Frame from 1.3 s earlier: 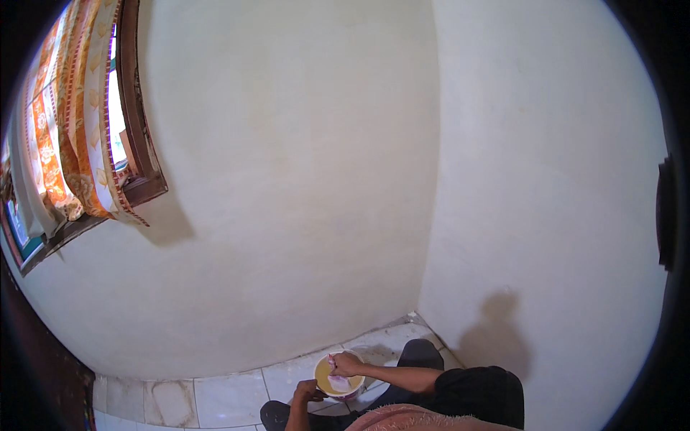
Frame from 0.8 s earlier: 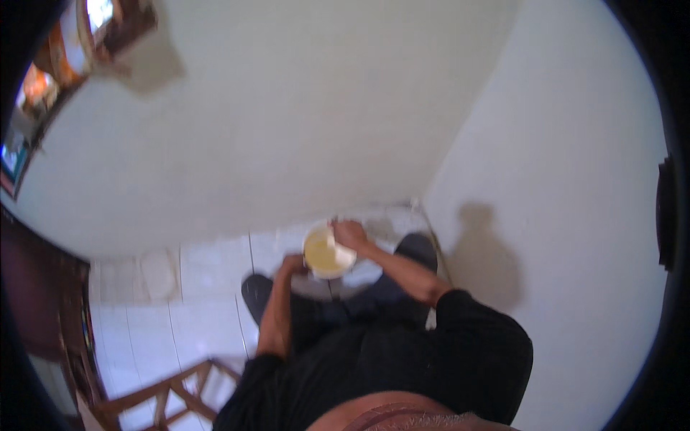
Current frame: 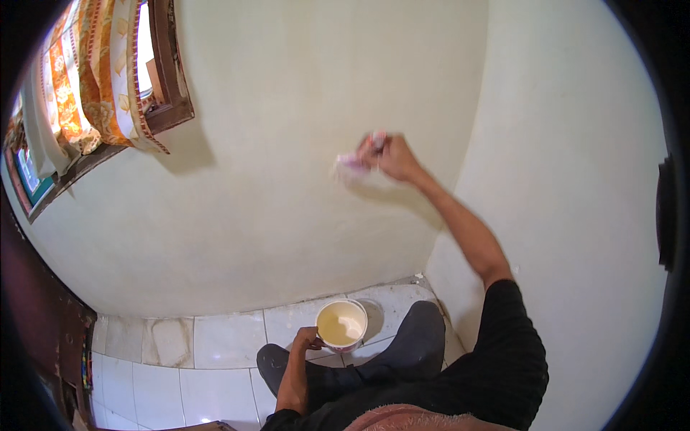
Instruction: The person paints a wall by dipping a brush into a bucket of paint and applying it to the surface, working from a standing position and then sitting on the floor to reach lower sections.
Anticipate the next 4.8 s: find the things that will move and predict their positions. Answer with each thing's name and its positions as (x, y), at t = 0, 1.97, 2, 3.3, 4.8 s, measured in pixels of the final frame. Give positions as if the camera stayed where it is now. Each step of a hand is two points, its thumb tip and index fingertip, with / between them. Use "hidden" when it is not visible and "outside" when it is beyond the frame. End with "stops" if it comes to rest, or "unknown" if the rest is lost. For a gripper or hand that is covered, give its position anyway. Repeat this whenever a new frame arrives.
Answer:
pink paintbrush: (358, 161) (329, 116) (329, 83) hidden (339, 316)
right hand: (360, 150)/(366, 154) (333, 115)/(342, 112) (327, 87)/(340, 84) (345, 97)/(348, 101) (338, 318)/(344, 318)

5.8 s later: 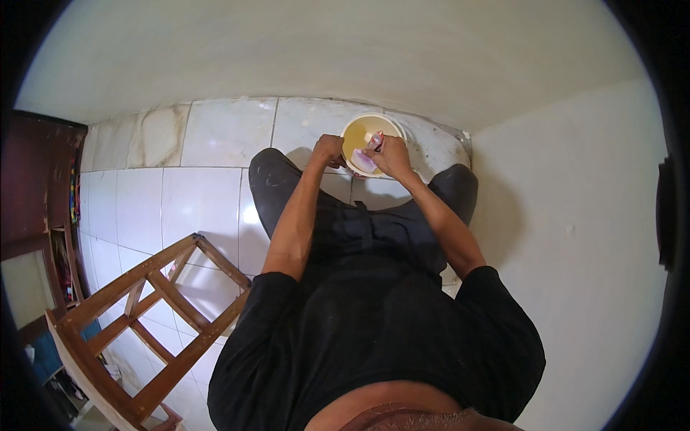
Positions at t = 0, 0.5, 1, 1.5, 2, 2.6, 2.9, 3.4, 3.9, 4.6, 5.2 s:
pink paintbrush: (368, 155) (395, 128) (374, 150) (369, 151) (393, 123) (393, 119) (380, 148) (460, 10) hidden hidden outside
left hand: (343, 141)/(345, 150) (344, 141)/(347, 149) (331, 170)/(332, 166) (337, 161)/(334, 156) (344, 157)/(341, 154) (337, 159)/(330, 153) (344, 141)/(345, 151) (341, 154)/(336, 150) (344, 158)/(339, 157) (349, 158)/(343, 156) (350, 152)/(349, 156)
right hand: (365, 150)/(377, 150) (392, 131)/(399, 129) (369, 148)/(382, 147) (366, 143)/(376, 140) (392, 129)/(395, 125) (388, 126)/(394, 122) (378, 145)/(385, 140) outside/(476, 10) unknown

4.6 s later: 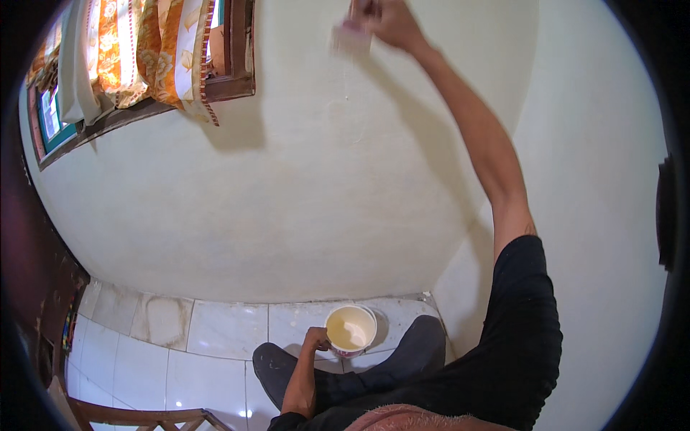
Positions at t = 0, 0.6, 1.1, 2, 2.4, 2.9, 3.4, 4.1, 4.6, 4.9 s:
pink paintbrush: (354, 26) (330, 181) hidden hidden (309, 170) (313, 103) (371, 99) (345, 204) (316, 166) (303, 204)
right hand: (351, 17)/(354, 12) (338, 189)/(330, 187) outside (342, 17)/(348, 26) (312, 173)/(313, 172) (314, 118)/(307, 114) (367, 96)/(378, 94) (348, 207)/(348, 208) (318, 185)/(313, 179) (306, 206)/(306, 205)

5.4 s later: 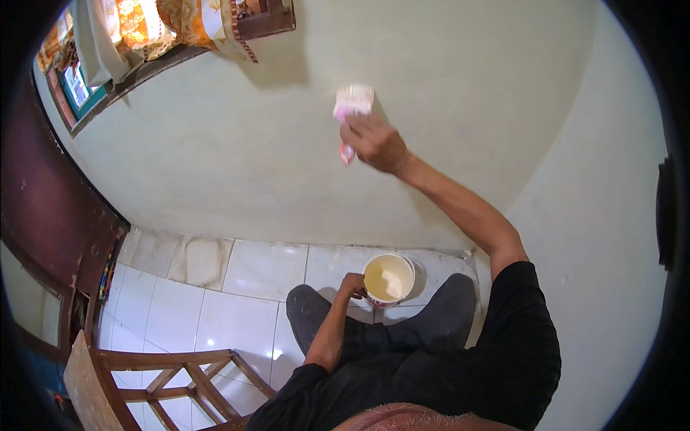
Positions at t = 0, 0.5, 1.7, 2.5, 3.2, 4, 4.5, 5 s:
pink paintbrush: (351, 116) (395, 259) (388, 278) (388, 286) (404, 263) (411, 255) (394, 260) (394, 197)
left hand: (368, 291)/(366, 291) (370, 294)/(367, 293) (354, 275)/(354, 282) (367, 291)/(365, 286) (370, 287)/(368, 288) (368, 288)/(365, 285) (365, 281)/(359, 287) (380, 287)/(376, 288)
right hand: (355, 137)/(350, 133) (392, 254)/(397, 255) (388, 273)/(393, 268) (386, 284)/(392, 281) (402, 266)/(405, 264) (405, 259)/(411, 256) (390, 254)/(401, 252) (401, 194)/(409, 195)

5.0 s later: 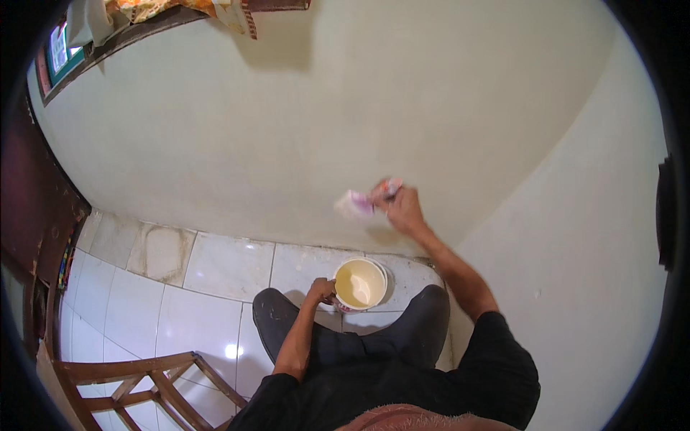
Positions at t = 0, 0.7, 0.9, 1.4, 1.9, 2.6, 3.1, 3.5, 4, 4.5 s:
pink paintbrush: (364, 200) outside (300, 122) (303, 79) (307, 35) (389, 101) (593, 105) (616, 107) (598, 66) hidden
small white paint bucket: (360, 284) (362, 286) (353, 281) (352, 281) (361, 284) (349, 281) (350, 282) (337, 284) stops
left hand: (338, 289)/(334, 289) (339, 279)/(336, 291) (336, 278)/(334, 289) (331, 277)/(324, 285) (329, 276)/(327, 287) (321, 277)/(321, 283) (320, 279)/(318, 284) (283, 249)/(273, 242) (228, 276)/(245, 263) (201, 271)/(211, 262)
right hand: (373, 197)/(380, 199) outside (320, 131)/(312, 129) unknown

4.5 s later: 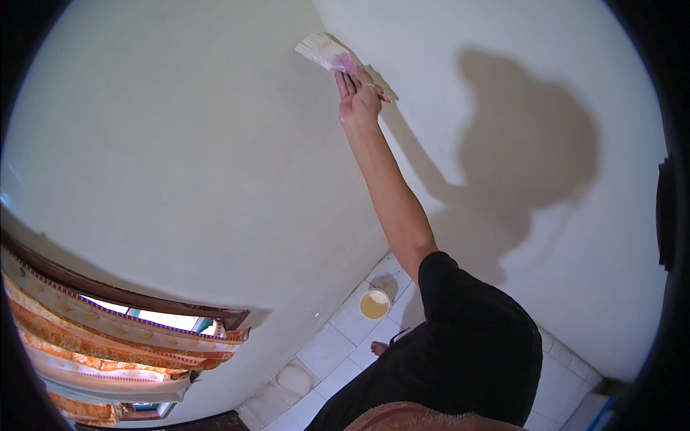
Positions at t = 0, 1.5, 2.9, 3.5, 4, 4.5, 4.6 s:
pink paintbrush: (340, 61) (365, 114) (437, 297) (421, 315) (409, 321) (423, 298) (424, 296)
left hand: (341, 365)/(338, 359) (340, 350)/(341, 351) (380, 392)/(377, 392) (366, 376)/(363, 374) (378, 357)/(379, 360) (384, 317)/(384, 321) (386, 313)/(385, 318)
right hand: (361, 68)/(357, 67) (390, 114)/(389, 114) (450, 288)/(445, 290) (432, 306)/(430, 309) (415, 309)/(414, 313) (427, 287)/(427, 292) (428, 286)/(428, 290)

